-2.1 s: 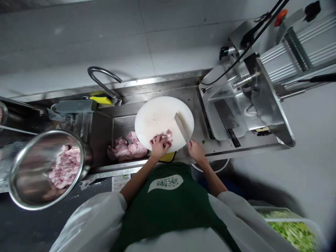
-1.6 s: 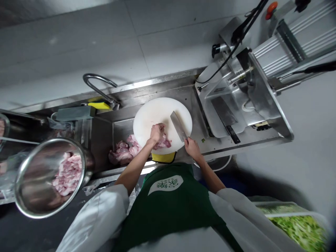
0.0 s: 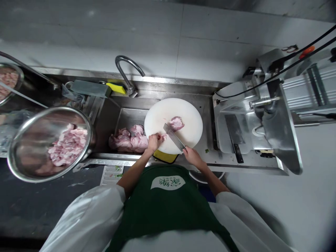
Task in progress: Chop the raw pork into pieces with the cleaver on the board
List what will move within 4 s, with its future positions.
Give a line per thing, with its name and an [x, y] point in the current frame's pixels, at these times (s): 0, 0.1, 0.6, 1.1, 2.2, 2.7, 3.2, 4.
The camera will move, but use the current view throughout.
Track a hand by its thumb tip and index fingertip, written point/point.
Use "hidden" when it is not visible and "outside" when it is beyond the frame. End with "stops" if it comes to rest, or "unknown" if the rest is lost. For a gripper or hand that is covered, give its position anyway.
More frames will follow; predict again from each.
steel cleaver: [174, 137] [174, 137] [158, 129] [165, 128] [195, 136] [194, 136] [205, 143] [204, 144]
large raw pork piece: [176, 124] [176, 124] [176, 124] [176, 124] [176, 124] [176, 124] [186, 126] [187, 139]
small raw pork scrap: [162, 138] [161, 137] [159, 141] [163, 141] [95, 145] hidden hidden hidden
left hand: [162, 137]/[161, 138] [160, 137]/[159, 138] [158, 140]/[160, 140] [163, 143]/[164, 143] [103, 140]/[102, 141] [132, 123]/[132, 123] [185, 128]/[185, 129] [188, 137]/[186, 134]
right hand: [184, 150]/[184, 151] [185, 151]/[184, 153] [167, 142]/[167, 143] [172, 140]/[173, 143] [198, 152]/[198, 158] [194, 150]/[196, 154] [202, 157]/[201, 161] [202, 156]/[203, 161]

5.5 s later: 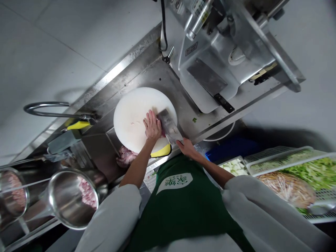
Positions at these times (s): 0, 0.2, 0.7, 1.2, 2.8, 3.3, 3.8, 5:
steel cleaver: [169, 125] [161, 113] [160, 117] [165, 125] [151, 116] [158, 133] [151, 123] [153, 136]
large raw pork piece: [160, 128] [159, 128] [156, 127] [157, 128] [150, 126] [153, 135] [151, 128] [144, 133]
left hand: [159, 121]/[153, 111] [158, 120]/[152, 111] [157, 120]/[150, 111] [157, 121]/[150, 112] [147, 120]/[141, 112] [148, 124]/[143, 114] [147, 124]/[144, 114] [136, 143]/[141, 141]
right hand: [176, 141]/[178, 143] [168, 128]/[171, 130] [169, 134]/[172, 135] [172, 140]/[175, 141] [156, 132]/[160, 134] [160, 152]/[163, 153] [153, 141]/[157, 142] [159, 152]/[162, 153]

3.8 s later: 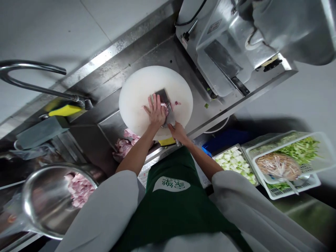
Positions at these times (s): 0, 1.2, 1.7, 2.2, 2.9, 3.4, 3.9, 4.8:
steel cleaver: [165, 106] [171, 119] [153, 112] [182, 114] [190, 95] [188, 100] [189, 100] [187, 98]
large raw pork piece: [164, 112] [154, 118] [159, 119] [160, 116] [150, 96] hidden hidden [153, 116]
left hand: [163, 106]/[158, 95] [147, 129]/[151, 126] [147, 131]/[150, 129] [151, 122]/[145, 116] [155, 104]/[153, 103] unknown
right hand: [168, 125]/[171, 128] [178, 135]/[179, 137] [162, 135]/[164, 126] [185, 133]/[185, 134] [200, 113]/[199, 116] [201, 117]/[199, 118] [202, 116]/[199, 117] [201, 113]/[201, 114]

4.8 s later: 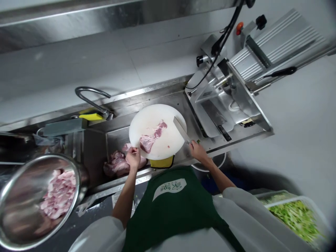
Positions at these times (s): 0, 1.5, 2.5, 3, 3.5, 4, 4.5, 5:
steel cleaver: [182, 130] [162, 125] [163, 141] [147, 138] [160, 133] [147, 139] [157, 131] [139, 139]
large raw pork piece: [153, 137] [150, 138] [146, 145] [143, 145] [146, 144] [144, 144] [142, 147] [141, 149]
bunch of chopped pork chunks: hidden hidden [163, 128] [159, 132] [157, 135] [158, 132] stops
left hand: [139, 147]/[138, 151] [147, 151]/[147, 148] [145, 150]/[146, 148] [144, 149]/[145, 146] [146, 146]/[145, 142] [148, 146]/[148, 144] [139, 150]/[139, 148] [138, 154]/[139, 152]
right hand: [190, 144]/[190, 146] [176, 141]/[176, 142] [173, 150]/[174, 152] [156, 148]/[158, 150] [170, 144]/[172, 146] [160, 150]/[161, 150] [169, 144]/[171, 146] [151, 148]/[153, 149]

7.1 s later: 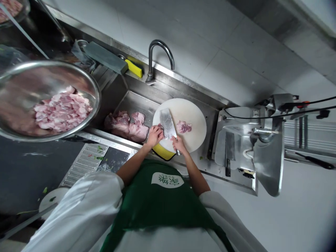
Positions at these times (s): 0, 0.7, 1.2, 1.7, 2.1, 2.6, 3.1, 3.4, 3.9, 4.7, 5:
steel cleaver: [168, 124] [164, 122] [191, 131] [198, 140] [196, 135] [174, 121] [186, 130] [194, 108] [186, 116] [176, 126] [165, 127]
large raw pork piece: [162, 131] [162, 131] [166, 130] [167, 134] [169, 132] [167, 132] [168, 131] [166, 132] [166, 134] [166, 132] [163, 133]
left hand: [164, 133]/[165, 133] [154, 131]/[155, 131] [157, 132]/[167, 128] [164, 137]/[169, 135] [164, 137]/[166, 130] [154, 134]/[153, 134] [168, 135]/[169, 134] [157, 133]/[155, 132] [167, 136]/[168, 135] [147, 135]/[147, 135] [158, 133]/[158, 133]
right hand: [172, 135]/[171, 139] [168, 137]/[167, 139] [190, 145]/[188, 149] [195, 154]/[190, 157] [194, 153]/[191, 155] [177, 141]/[176, 140] [186, 141]/[186, 145] [187, 138]/[186, 136] unknown

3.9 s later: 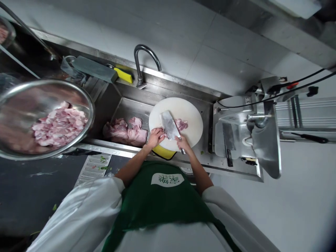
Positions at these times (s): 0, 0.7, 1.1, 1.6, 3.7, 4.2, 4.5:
steel cleaver: [179, 114] [172, 125] [161, 127] [167, 127] [164, 139] [187, 126] [181, 130]
large raw pork piece: [163, 134] [163, 132] [160, 134] [161, 136] [169, 100] [165, 120] [167, 132]
bunch of chopped pork chunks: [182, 125] [182, 125] [182, 125] [182, 125] [182, 125] [187, 124] [190, 123]
left hand: [165, 136]/[165, 135] [144, 138]/[144, 138] [155, 135]/[155, 134] [160, 135]/[162, 135] [173, 103]/[169, 100] [168, 124]/[165, 118] [167, 137]/[164, 132]

